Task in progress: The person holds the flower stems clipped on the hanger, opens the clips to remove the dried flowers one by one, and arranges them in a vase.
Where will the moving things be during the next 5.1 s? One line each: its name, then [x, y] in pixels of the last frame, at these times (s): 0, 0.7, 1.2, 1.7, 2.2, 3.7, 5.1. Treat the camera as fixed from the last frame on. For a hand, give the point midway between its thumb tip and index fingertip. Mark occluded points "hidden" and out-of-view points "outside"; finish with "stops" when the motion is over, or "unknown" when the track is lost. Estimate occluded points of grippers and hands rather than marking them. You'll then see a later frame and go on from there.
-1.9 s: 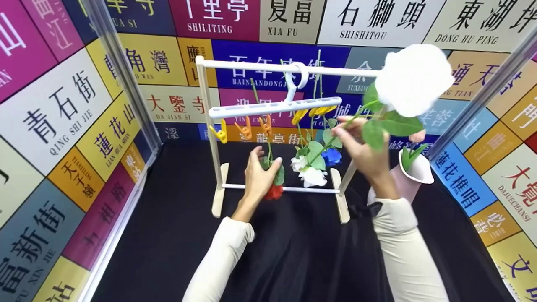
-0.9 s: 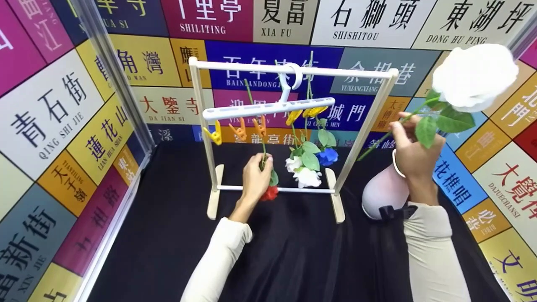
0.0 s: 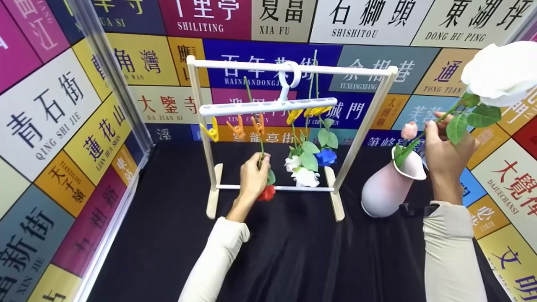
large white rose with leafy stem: [495, 86] [503, 91] [466, 102] [438, 114] [414, 124] [394, 141] [395, 140]
right hand: [439, 113] [452, 119] [432, 134] [418, 149] [409, 159] [420, 138] [333, 118]

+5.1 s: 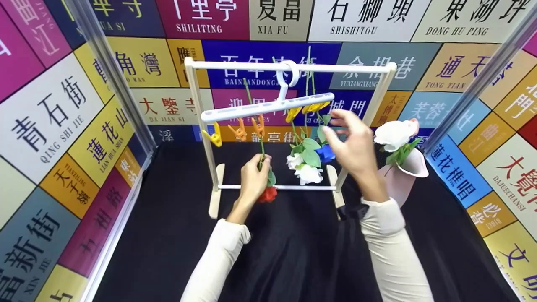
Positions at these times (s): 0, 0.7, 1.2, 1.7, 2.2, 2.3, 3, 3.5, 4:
red rose with leafy stem: [268, 183] [269, 183] [268, 183] [267, 184] [265, 186] [266, 186] [263, 194] [265, 209] [267, 218]
left hand: [275, 155] [276, 155] [275, 155] [274, 156] [272, 158] [272, 158] [271, 165] [275, 180] [280, 189]
right hand: [331, 117] [289, 121] [275, 122] [267, 120] [260, 119] stops

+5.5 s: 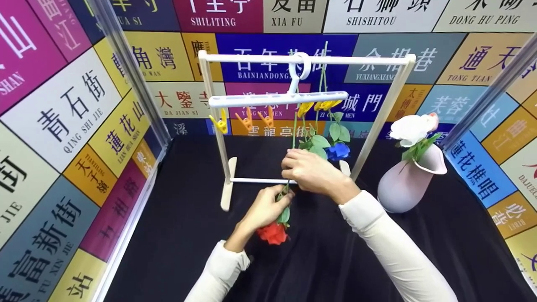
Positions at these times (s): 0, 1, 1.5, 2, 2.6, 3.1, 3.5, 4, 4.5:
red rose with leafy stem: [278, 222] [283, 217] [290, 209] [297, 192] [312, 169] [330, 135] [347, 126] [379, 109] [422, 90]
white rose with thin stem: [320, 165] [320, 165] [320, 165] [320, 165] [320, 165] [320, 165] [320, 169] [326, 171] [327, 174]
left hand: [296, 194] [303, 188] [301, 172] [300, 157] [304, 151] [311, 143] [315, 140] [319, 142] [320, 144]
right hand: [295, 170] [314, 171] [325, 169] [336, 163] [352, 154] [368, 146] [380, 144] [402, 138] [430, 124]

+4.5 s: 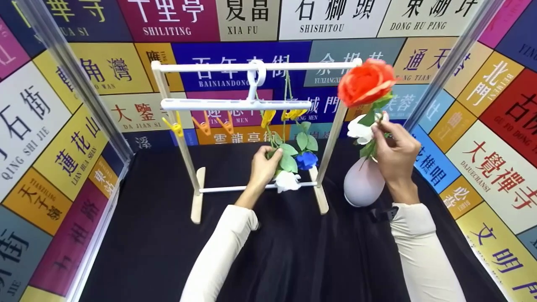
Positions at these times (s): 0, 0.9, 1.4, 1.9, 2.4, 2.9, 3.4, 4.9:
red rose with leafy stem: [369, 91] [397, 85] [394, 95] [378, 103] stops
white rose with thin stem: [287, 175] [279, 180] [278, 182] stops
right hand: [379, 121] [400, 116] [396, 125] [389, 134] [385, 139] [384, 139] [394, 129] [288, 121]

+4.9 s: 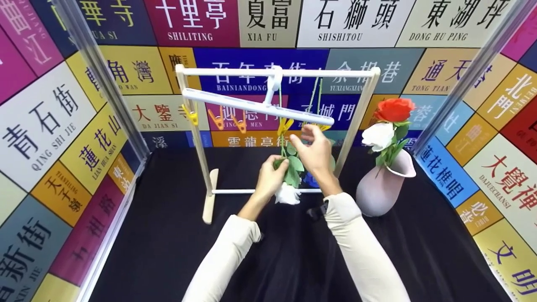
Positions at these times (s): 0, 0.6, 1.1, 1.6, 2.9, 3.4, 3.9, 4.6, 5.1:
white rose with thin stem: [289, 188] [287, 189] [286, 189] [283, 189] [276, 205] [273, 210] [271, 212] stops
left hand: [293, 156] [292, 158] [293, 158] [291, 159] [284, 175] [281, 181] [279, 183] stops
right hand: [303, 127] [293, 125] [292, 121] [289, 121] [292, 122] [293, 121] [293, 122] [292, 128] [289, 148]

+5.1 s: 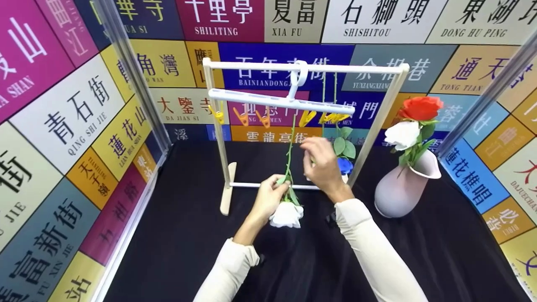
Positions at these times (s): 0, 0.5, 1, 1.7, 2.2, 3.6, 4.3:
white rose with thin stem: [287, 208] [287, 212] [288, 213] [291, 206] [295, 202] hidden [358, 141]
left hand: [295, 179] [298, 181] [297, 182] [292, 180] [289, 174] [301, 167] [310, 164]
right hand: [310, 144] [295, 167] [296, 169] [296, 166] [301, 164] unknown

